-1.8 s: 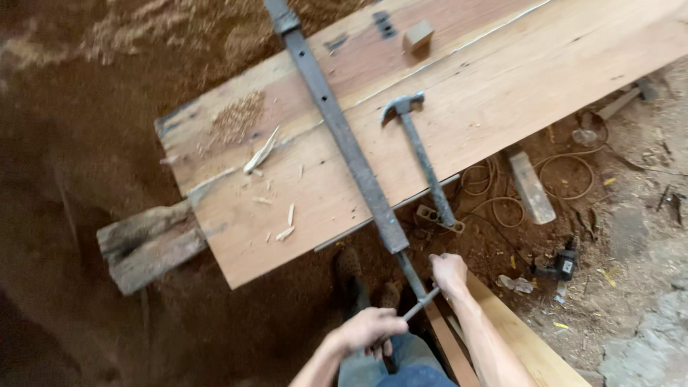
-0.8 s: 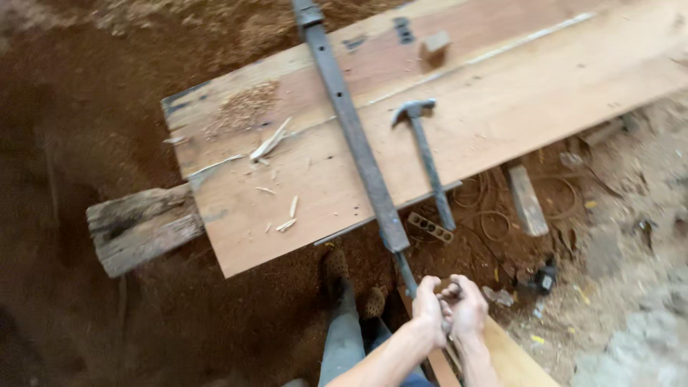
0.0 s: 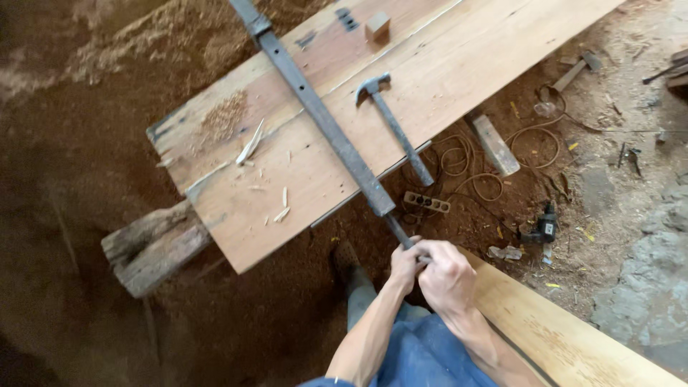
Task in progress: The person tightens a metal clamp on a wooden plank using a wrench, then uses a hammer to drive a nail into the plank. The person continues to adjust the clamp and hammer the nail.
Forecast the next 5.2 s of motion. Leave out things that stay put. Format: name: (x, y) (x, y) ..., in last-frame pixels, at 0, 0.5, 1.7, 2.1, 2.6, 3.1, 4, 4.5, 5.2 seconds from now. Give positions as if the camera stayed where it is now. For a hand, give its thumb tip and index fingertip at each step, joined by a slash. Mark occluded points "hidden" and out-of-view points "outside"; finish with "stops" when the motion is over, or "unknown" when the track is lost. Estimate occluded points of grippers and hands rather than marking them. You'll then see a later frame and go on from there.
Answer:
metal clamp screw T-handle: (424, 258) (428, 254) (447, 245) (445, 235) (447, 229) (431, 232) (429, 243) (431, 241) (434, 238)
left hand: (422, 244)/(419, 239) (420, 234)/(417, 254) (410, 260)/(397, 254) (401, 259)/(389, 253) (423, 259)/(415, 255) (421, 259)/(406, 262) (417, 240)/(419, 233) unknown
right hand: (435, 256)/(418, 244) (461, 225)/(448, 218) (487, 204)/(497, 203) (498, 236)/(506, 228) (483, 184)/(486, 182) (457, 190)/(459, 203) (431, 209)/(426, 219) (420, 213)/(416, 221) (439, 220)/(442, 224)

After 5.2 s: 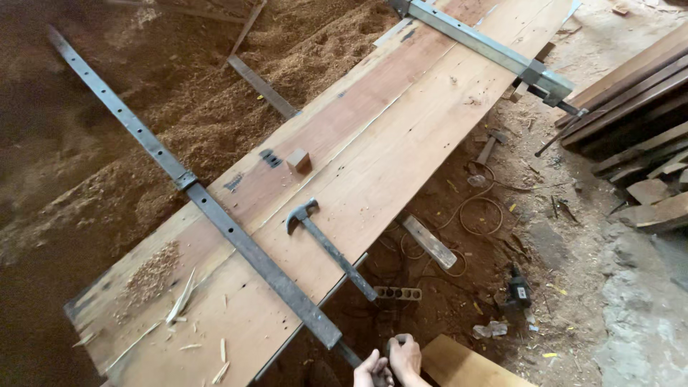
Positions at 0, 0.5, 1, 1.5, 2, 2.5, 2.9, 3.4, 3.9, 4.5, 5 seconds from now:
metal clamp screw T-handle: (389, 357) outside outside outside (363, 381) (366, 371) (378, 379) (378, 384) (408, 348) (371, 382) outside
left hand: (376, 343)/(387, 354) (367, 345)/(391, 362) (370, 347)/(382, 359) (352, 363)/(364, 376) (361, 336)/(371, 359) (354, 335)/(364, 356) (371, 346)/(383, 367) (379, 360)/(384, 382) (380, 368)/outside outside outside/(364, 379)
right hand: (390, 335)/(395, 336) outside outside outside outside (348, 374)/(353, 375) (366, 369)/(372, 367) (363, 352)/(376, 365) (422, 296)/(429, 300) (377, 329)/(384, 334) (376, 333)/(384, 344)

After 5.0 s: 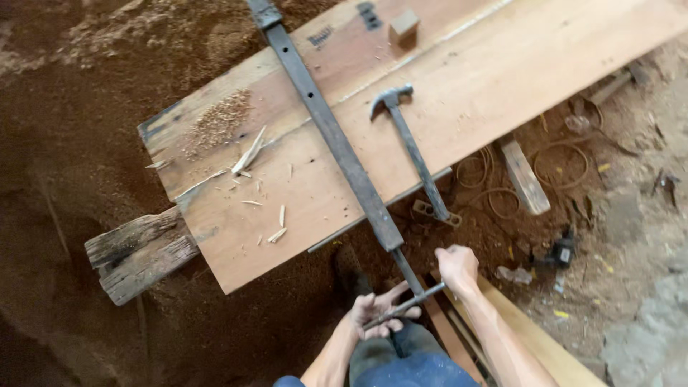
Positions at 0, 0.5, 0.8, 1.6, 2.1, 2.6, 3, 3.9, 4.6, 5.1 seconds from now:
metal clamp screw T-handle: (406, 305) (418, 296) (419, 298) (422, 295) (419, 283) (423, 274) (420, 271) (468, 333) (471, 329) (430, 307)
left hand: (374, 293)/(415, 288) (375, 282)/(400, 288) (388, 269)/(404, 279) (433, 300)/(429, 307) (399, 290)/(406, 289) (420, 280)/(423, 279) (421, 293)/(421, 284) (418, 305)/(417, 290) (431, 299)/(430, 284) (394, 302)/(389, 291)
right hand: (439, 251)/(443, 263) (422, 249)/(421, 258) (399, 255)/(404, 267) (427, 256)/(426, 266) (433, 256)/(432, 260) (428, 248)/(424, 245) (429, 246)/(427, 241) (479, 354)/(494, 351) (485, 353)/(494, 346) (451, 339)/(441, 313)

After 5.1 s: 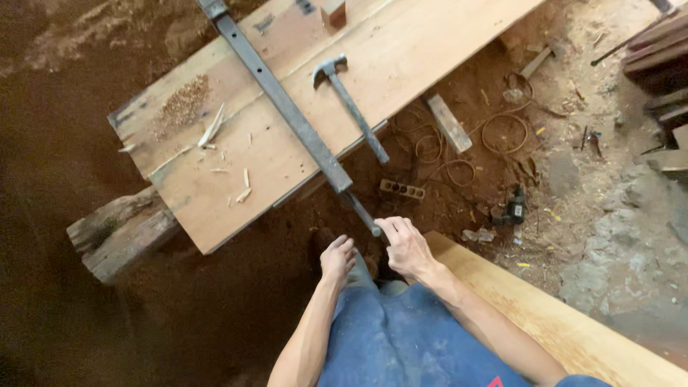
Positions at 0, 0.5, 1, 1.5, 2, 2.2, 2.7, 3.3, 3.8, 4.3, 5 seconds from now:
metal clamp screw T-handle: (375, 229) (365, 216) stops
metal claw hammer: (350, 108) (350, 108) (350, 108) (350, 108) (350, 108) (350, 108) (350, 108) (350, 108) (338, 105) (338, 111) (409, 66)
small wooden block: (333, 12) (333, 12) (323, 15) outside outside outside outside outside outside (408, 49) (399, 46)
left hand: (349, 241)/(347, 236) (314, 185)/(306, 185) (332, 150)/(298, 151) (329, 152)/(298, 152) (332, 146)/(302, 140) (359, 124)/(350, 128) (378, 104)/(370, 106) (318, 63)/(312, 61) (320, 67)/(312, 64) (343, 103)/(310, 93) (393, 53)/(379, 53)
right hand: (389, 243)/(378, 221) (376, 102)/(378, 96) (315, 28)/outside (347, 16)/(349, 12) (352, 73)/(348, 61) (355, 70)/(353, 66) (358, 75)/(356, 72) (351, 45)/(356, 32) (346, 20)/outside (407, 70)/(409, 53) (404, 66)/(396, 71)

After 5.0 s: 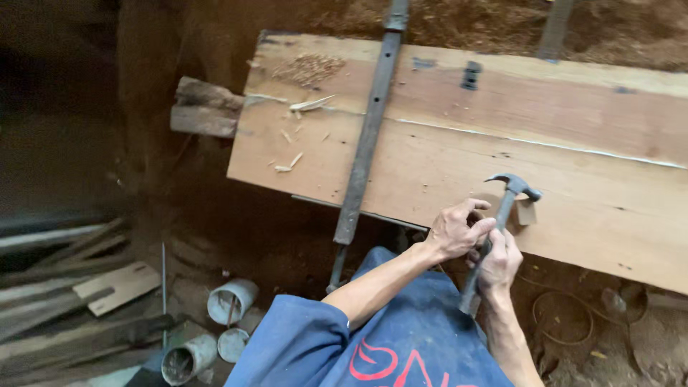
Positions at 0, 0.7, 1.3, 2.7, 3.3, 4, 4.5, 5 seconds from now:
metal claw hammer: (492, 239) (440, 184) (452, 176) (456, 180) (447, 190) (447, 190) (447, 190) (455, 188)
left hand: (487, 217)/(480, 199) (391, 85)/(390, 77) (440, 73)/(438, 42) (422, 128)/(427, 97) (417, 179)/(420, 153) (419, 177)/(421, 153) (417, 173)/(418, 150) (421, 179)/(421, 155)
right hand: (493, 231)/(485, 224) (444, 188)/(434, 195) (452, 180)/(448, 198) (446, 238)/(445, 244) (456, 194)/(448, 181) (437, 189)/(434, 185) (403, 246)/(398, 239) (450, 193)/(459, 187)

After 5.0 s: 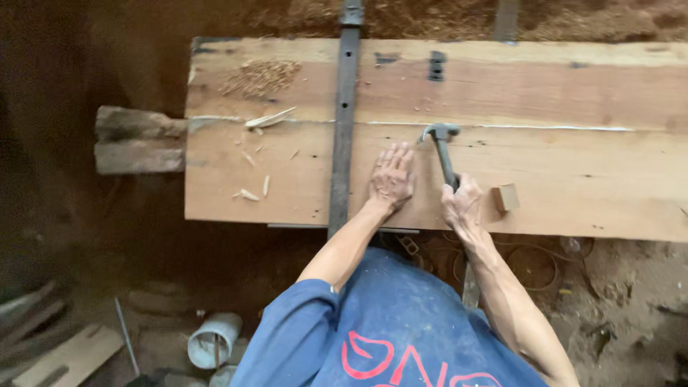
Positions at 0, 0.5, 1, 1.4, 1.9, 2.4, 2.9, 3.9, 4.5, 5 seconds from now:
metal claw hammer: (450, 177) (453, 192) (448, 189) (442, 184) (424, 242) (396, 253) (296, 246) (235, 173) (246, 173) (219, 157)
left hand: (412, 174)/(410, 150) (420, 175)/(415, 145) (405, 166)/(404, 134) (391, 182)/(387, 155) (386, 238)/(378, 211) (390, 247)/(384, 218) (193, 205)/(190, 203) (187, 87)/(195, 114) (198, 85)/(197, 99) (208, 80)/(209, 111)
right hand: (447, 183)/(453, 177) (460, 194)/(455, 201) (448, 191)/(441, 203) (441, 181)/(435, 194) (413, 237)/(415, 247) (388, 254)/(387, 259) (287, 243)/(291, 240) (230, 173)/(236, 184) (241, 178)/(253, 190) (206, 162)/(217, 173)

